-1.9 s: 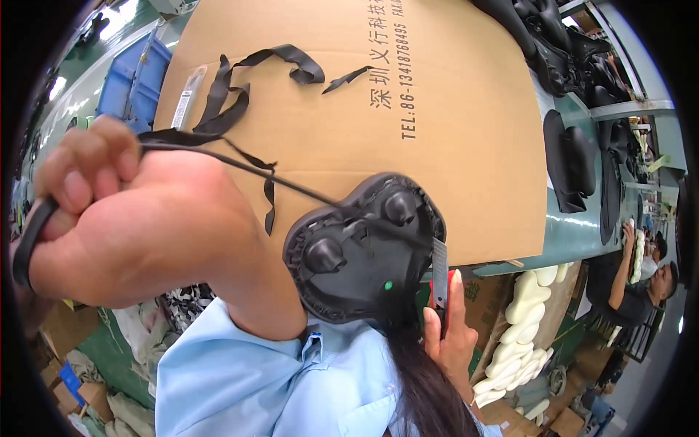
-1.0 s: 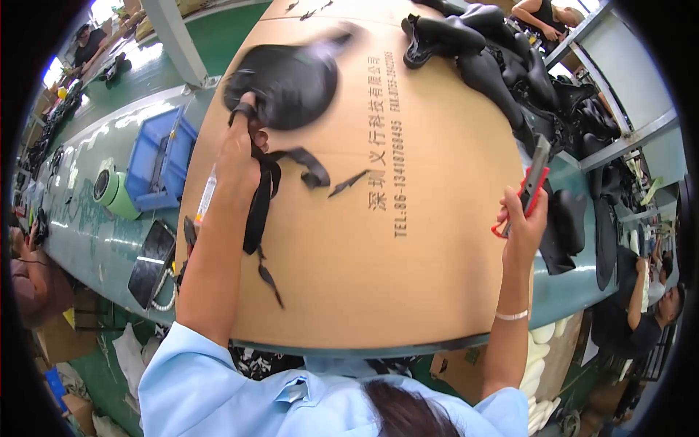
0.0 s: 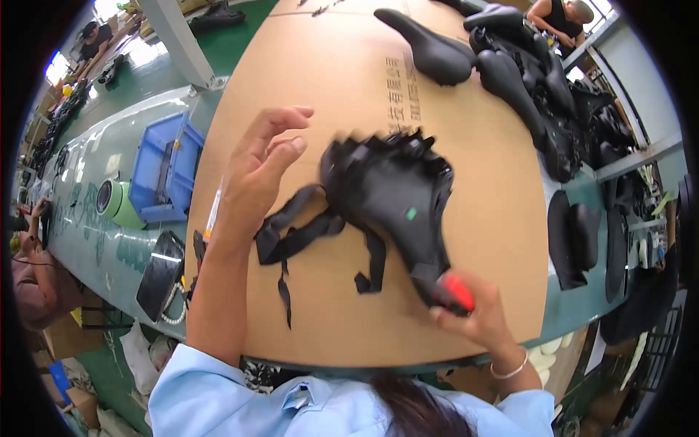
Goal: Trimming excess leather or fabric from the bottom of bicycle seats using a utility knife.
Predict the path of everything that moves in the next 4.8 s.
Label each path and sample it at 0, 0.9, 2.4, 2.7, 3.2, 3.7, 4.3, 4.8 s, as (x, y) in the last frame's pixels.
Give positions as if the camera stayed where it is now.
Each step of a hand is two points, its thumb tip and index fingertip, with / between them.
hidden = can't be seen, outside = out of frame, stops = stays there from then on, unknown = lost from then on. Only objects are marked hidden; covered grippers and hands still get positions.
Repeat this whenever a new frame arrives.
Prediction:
red utility knife: (450, 291) (437, 308) (425, 354) (443, 363) (442, 362) (441, 391) (463, 264) (440, 330)
black bicycle seat: (395, 202) (387, 315) (371, 342) (369, 342) (389, 358) (363, 392) (390, 355) (382, 341)
left hand: (305, 146)/(309, 139) (403, 287)/(392, 290) (378, 307)/(375, 298) (380, 307)/(373, 299) (424, 307)/(416, 294) (441, 258)/(432, 253) (425, 295)/(386, 305) (410, 311)/(404, 315)
right hand: (435, 309)/(441, 277) (442, 325)/(442, 292) (425, 369)/(419, 347) (452, 378)/(430, 354) (451, 368)/(456, 330) (440, 402)/(429, 360) (449, 282)/(452, 262) (449, 359)/(446, 324)

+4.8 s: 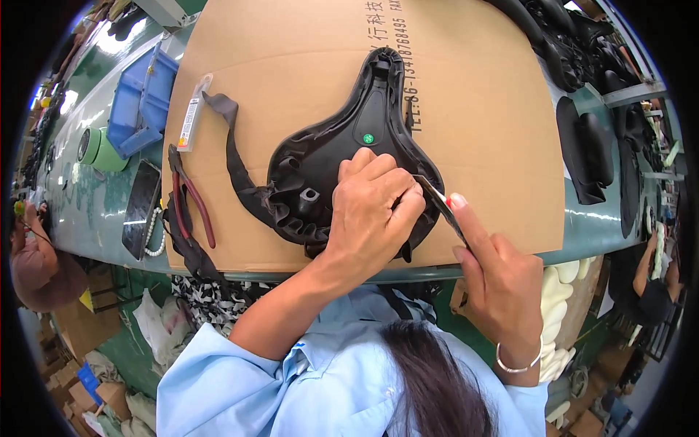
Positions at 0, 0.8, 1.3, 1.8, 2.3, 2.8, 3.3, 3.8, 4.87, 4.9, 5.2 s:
red utility knife: (450, 216) (466, 188) (435, 197) (441, 145) (441, 161) (445, 204) (428, 226) (468, 184) (479, 157) (481, 140) (547, 151)
black bicycle seat: (355, 164) (312, 180) (309, 186) (319, 192) (319, 200) (330, 196) (333, 168) (371, 245) (368, 242) (373, 237) outside
looped black leather strip: hidden hidden hidden (406, 118) (400, 117) (394, 120) (385, 101) (378, 145) (283, 59) (280, 57) (261, 43)
left hand: (410, 191)/(403, 199) (396, 149)/(376, 139) (375, 142)/(362, 157) (420, 63)/(408, 79) (412, 108)/(391, 100) (367, 110)/(374, 92) (391, 79)/(366, 83) (363, 118)/(343, 151) (353, 170)/(342, 153) (360, 172)/(355, 160) (259, 1)/(272, 11)
right hand: (465, 258)/(456, 205) (470, 209)/(465, 162) (451, 231)/(435, 179) (447, 173)/(442, 124) (438, 183)/(444, 132) (448, 224)/(444, 170) (420, 245)/(437, 198) (472, 204)/(460, 156) (437, 190)/(481, 136) (440, 176)/(479, 126) (533, 150)/(539, 138)

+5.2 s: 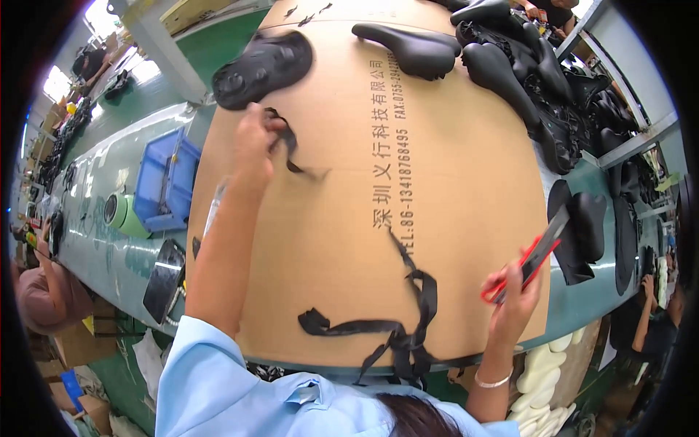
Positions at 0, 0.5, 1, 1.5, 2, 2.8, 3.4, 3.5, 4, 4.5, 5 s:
red utility knife: (531, 260) (493, 298) (490, 292) (457, 310) (433, 308) (445, 335) (456, 345) (437, 347) (455, 346) (427, 357) (436, 353)
black bicycle seat: (263, 69) (222, 28) (222, 28) (222, 28) hidden hidden hidden hidden hidden hidden hidden
black bicycle seat: (416, 50) (422, 43) (393, 232) (368, 270) (361, 275) (368, 257) (376, 266) (374, 267) (374, 264) (380, 291) (363, 300)
looped black leather strip: (286, 140) (398, 76) (412, 101) stops
left hand: (285, 104)/(297, 113) (449, 69)/(453, 46) (317, 189)/(332, 191) (414, 264)/(398, 261) (400, 271)/(390, 271) (417, 316)/(403, 306) (378, 308)/(381, 296) (382, 303)/(381, 293) (385, 294)/(382, 289) (416, 301)/(409, 293) (387, 218)/(385, 200)
right hand: (516, 263)/(526, 246) (475, 301)/(484, 290) (472, 298)/(481, 282) (441, 330)/(456, 308) (435, 322)/(436, 287) (454, 361)/(457, 326) (449, 357)/(473, 326) (439, 359)/(453, 333) (466, 359)/(453, 334) (432, 363)/(435, 326) (425, 362)/(432, 337)

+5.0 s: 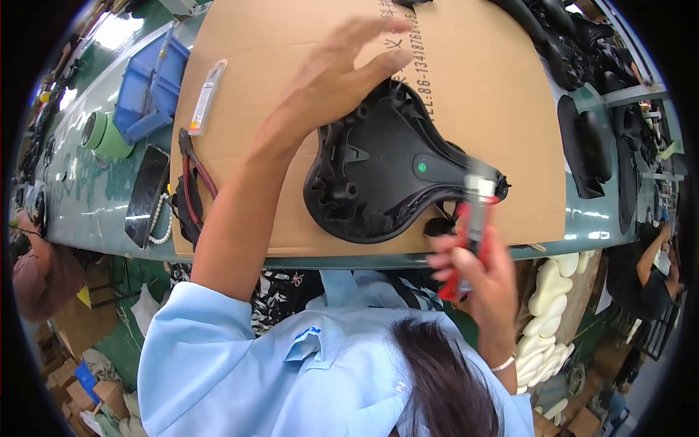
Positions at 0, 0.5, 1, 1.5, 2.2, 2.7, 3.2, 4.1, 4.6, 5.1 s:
red utility knife: (472, 235) (472, 129) (464, 204) (462, 166) (430, 213) (450, 186) (433, 237) (461, 242) (452, 266) (475, 225)
black bicycle seat: (388, 164) (347, 163) (349, 164) (340, 135) (391, 83) (347, 139) (347, 127) (365, 211) (368, 220) (395, 230)
long black leather strip: hidden hidden hidden hidden outside (403, 131) (367, 85) (308, 85) (283, 132) (403, 137)
left hand: (414, 62)/(408, 53) (416, 167)/(394, 170) (396, 171)/(390, 181) (420, 119)/(413, 115) outside (398, 125)/(382, 118) (354, 31)/(350, 62) (160, 8)/(182, 44) (211, 90)/(217, 86) (404, 207)/(426, 190)
right hand: (462, 243)/(462, 219) (455, 159)/(461, 136) (474, 232)/(460, 185) (468, 184)/(464, 138) (432, 232)/(453, 183) (450, 195)/(443, 157) (430, 252)/(444, 202) (462, 272)/(476, 220) (451, 288)/(471, 243) (481, 257)/(491, 206)

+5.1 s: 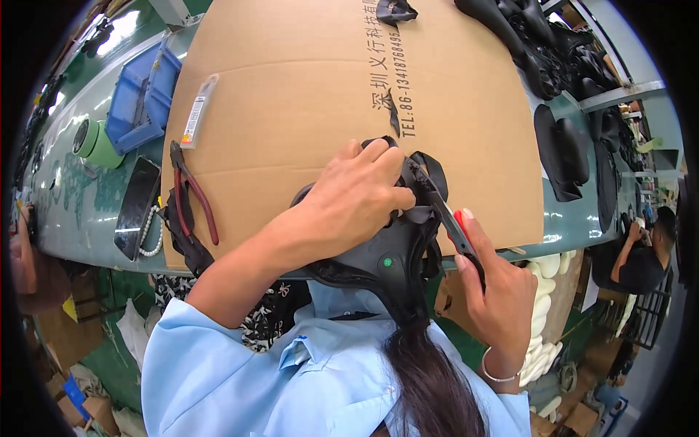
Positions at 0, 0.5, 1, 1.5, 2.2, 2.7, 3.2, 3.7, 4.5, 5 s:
red utility knife: (454, 229) (460, 259) (526, 68) (550, 74) (502, 185) (458, 219) (427, 184) (433, 200) (432, 258) (455, 260)
black bicycle seat: (377, 238) (377, 226) (271, 11) outside outside hidden hidden hidden hidden hidden
black bicycle seat: hidden hidden hidden (542, 87) (369, 150) (347, 152) (346, 149) (352, 149) (369, 158) (363, 157)
long black leather strip: (436, 180) (436, 180) (436, 180) (439, 143) hidden hidden hidden hidden hidden hidden
long black leather strip: (382, 147) (308, 108) (278, 93) hidden hidden hidden hidden hidden hidden hidden
short black leather strip: hidden hidden hidden hidden hidden hidden hidden hidden (379, 152) (381, 216)
left hand: (384, 215)/(405, 198) (304, 131)/(294, 117) (261, 19)/(277, 34) (437, 253)/(442, 243) (328, 111)/(327, 108) (405, 160)/(377, 159) (390, 164)/(381, 169) (400, 183)/(390, 182) (349, 129)/(364, 124) (368, 206)/(370, 192)
right hand: (462, 259)/(469, 210) (436, 272)/(468, 235) (513, 79)/(524, 73) (537, 82)/(543, 76) (483, 197)/(492, 185) (437, 240)/(447, 224) (433, 208)/(437, 161) (442, 218)/(434, 177) (434, 288)/(454, 251) (450, 270)/(473, 234)

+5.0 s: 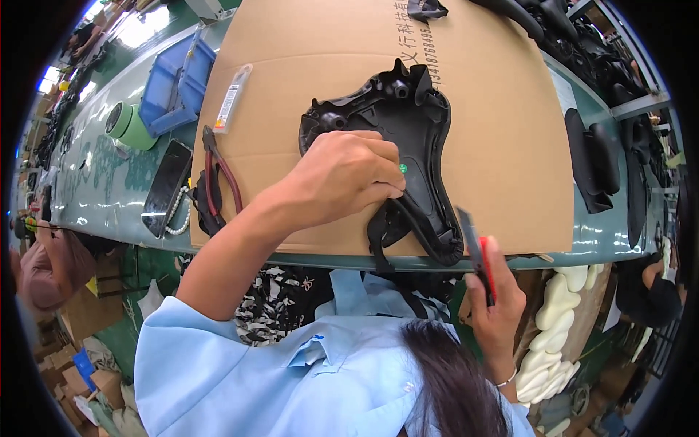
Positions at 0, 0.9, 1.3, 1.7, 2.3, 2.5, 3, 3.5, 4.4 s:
red utility knife: (479, 260) (509, 230) (430, 268) (458, 173) (501, 208) (494, 208) (479, 198) (481, 220) (450, 235)
black bicycle seat: (391, 147) (384, 165) (392, 163) (380, 166) (379, 177) (380, 177) (384, 184) (381, 176) (393, 155)
short black leather strip: (406, 208) (421, 166) (428, 146) (368, 153) (290, 169) (290, 169) (290, 169) (290, 169) hidden
left hand: (394, 197)/(397, 183) (430, 189)/(421, 184) (442, 145)/(432, 141) (364, 93)/(362, 80) (449, 188)/(431, 189) (444, 185)/(429, 194) (434, 193)/(405, 204) (420, 166)/(406, 183) (461, 85)/(461, 88)
right hand: (474, 270)/(499, 233) (508, 255)/(513, 205) (441, 270)/(437, 223) (446, 179)/(448, 165) (496, 224)/(513, 181) (493, 229)/(495, 185) (497, 223)/(485, 178) (485, 243)/(493, 201) (451, 253)/(463, 204)

